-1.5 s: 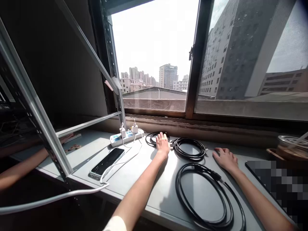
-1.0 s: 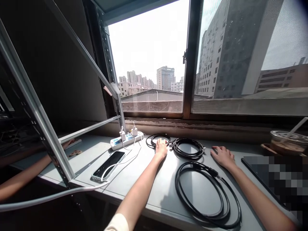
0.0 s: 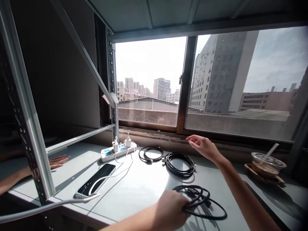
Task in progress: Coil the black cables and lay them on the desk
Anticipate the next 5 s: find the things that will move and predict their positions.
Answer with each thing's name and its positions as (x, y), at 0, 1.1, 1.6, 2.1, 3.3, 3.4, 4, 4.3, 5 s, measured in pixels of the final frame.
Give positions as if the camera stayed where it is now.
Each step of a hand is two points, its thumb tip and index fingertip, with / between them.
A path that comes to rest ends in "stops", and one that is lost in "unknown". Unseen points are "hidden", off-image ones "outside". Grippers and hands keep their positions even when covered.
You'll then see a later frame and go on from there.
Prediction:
thick black cable: (197, 201) (188, 137) (189, 131) (183, 136) (187, 130) (186, 129) (204, 130) (208, 129) (188, 128)
left hand: (192, 211)/(184, 217) (181, 119)/(189, 128) (147, 111)/(155, 119) (184, 131)/(186, 137) (177, 116)/(175, 130) (175, 115)/(169, 130) (184, 129)/(184, 141) (194, 136)/(195, 151) (181, 123)/(180, 120)
right hand: (190, 143)/(187, 142) (200, 121)/(194, 123) (253, 113)/(245, 112) (196, 122)/(193, 127) (200, 124)/(200, 119) (196, 124)/(197, 121) (210, 125)/(205, 121) (208, 127)/(214, 134) (201, 123)/(199, 120)

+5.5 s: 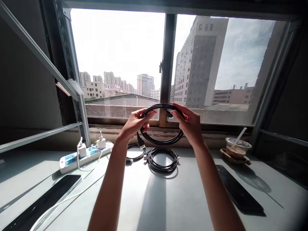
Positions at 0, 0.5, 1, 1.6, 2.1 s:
left hand: (158, 113)/(156, 116) (156, 106)/(141, 120) (147, 99)/(146, 114) (147, 101)/(138, 118) (158, 106)/(152, 119)
right hand: (173, 111)/(172, 105) (170, 115)/(170, 121) (173, 109)/(165, 123) (171, 117)/(170, 102) (174, 117)/(177, 107)

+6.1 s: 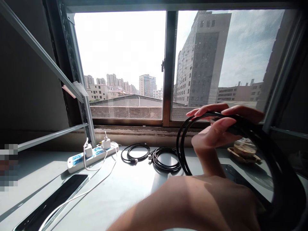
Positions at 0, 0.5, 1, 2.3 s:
thick black cable: hidden hidden (216, 155) (170, 155)

